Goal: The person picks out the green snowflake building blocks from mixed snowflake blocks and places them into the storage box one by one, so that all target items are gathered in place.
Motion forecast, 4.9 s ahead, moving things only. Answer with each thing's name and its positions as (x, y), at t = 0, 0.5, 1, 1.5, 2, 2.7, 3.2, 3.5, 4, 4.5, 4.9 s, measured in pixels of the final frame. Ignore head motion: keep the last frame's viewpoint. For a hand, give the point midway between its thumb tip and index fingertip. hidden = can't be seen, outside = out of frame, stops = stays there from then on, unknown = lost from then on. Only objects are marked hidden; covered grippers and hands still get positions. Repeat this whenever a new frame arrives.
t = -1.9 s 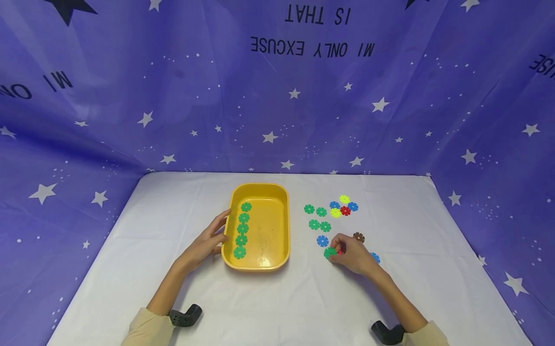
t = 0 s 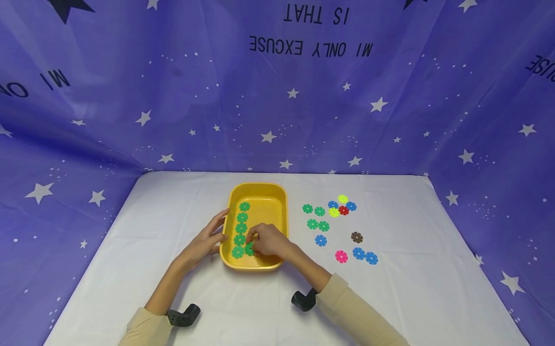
green snowflake block: (324, 226) (324, 226) (324, 226) (324, 226) (324, 225) (313, 218) (268, 222) (254, 224) (247, 233) (251, 237) (251, 238)
right hand: (249, 248) (250, 247) (279, 228) (327, 228) (324, 227) (313, 218) (268, 221) (253, 224) (248, 234) (251, 236) (252, 237)

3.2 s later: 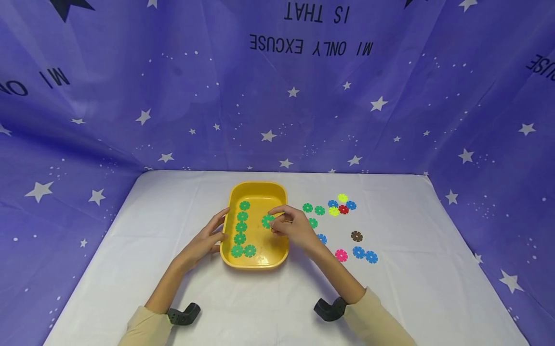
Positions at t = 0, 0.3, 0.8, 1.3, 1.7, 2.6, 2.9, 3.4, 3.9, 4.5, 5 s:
green snowflake block: (268, 221) (254, 223) (247, 232) (251, 236) stops
green snowflake block: (313, 223) (313, 223) (313, 223) (313, 223) (313, 223) (313, 223) (313, 223) (313, 223) (313, 222) (313, 220) (288, 210)
right hand: (268, 220) (253, 223) (248, 233) (251, 235) (252, 236) (295, 208) (313, 215) (313, 221) (311, 222) (310, 221) (286, 208)

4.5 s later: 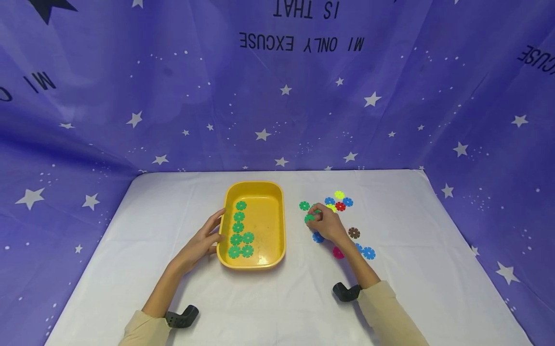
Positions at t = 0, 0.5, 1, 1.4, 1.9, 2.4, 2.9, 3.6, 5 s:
green snowflake block: (310, 218) (283, 209) (255, 216) (248, 218) (248, 223) stops
right hand: (306, 219) (282, 207) (255, 214) (248, 216) (248, 220) (249, 221) (250, 222) (277, 202) (315, 209)

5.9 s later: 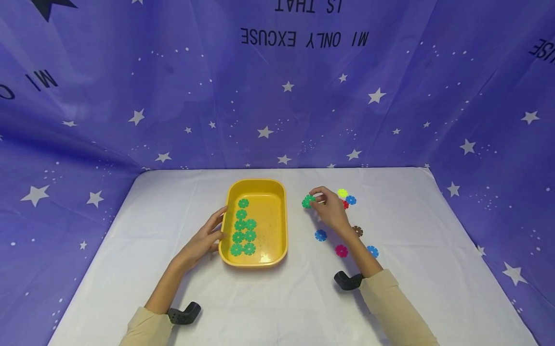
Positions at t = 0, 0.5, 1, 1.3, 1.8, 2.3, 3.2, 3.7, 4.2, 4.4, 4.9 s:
green snowflake block: (310, 200) (269, 207) (253, 208) (251, 211) stops
right hand: (309, 199) (269, 206) (252, 206) (250, 209) (252, 210) (252, 211) (299, 196) (305, 204) stops

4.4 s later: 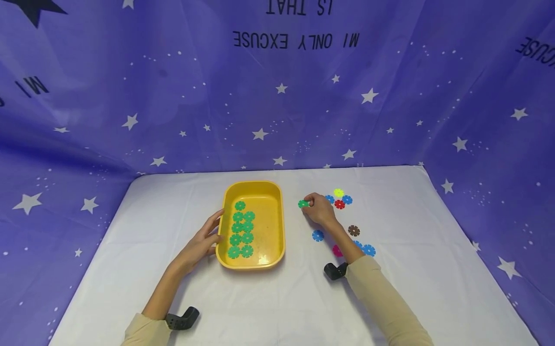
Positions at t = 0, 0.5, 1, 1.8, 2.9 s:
green snowflake block: (304, 204) (301, 206) (282, 195) (247, 203) (251, 206)
right hand: (303, 205) (301, 204) (280, 192) (247, 199) (252, 203)

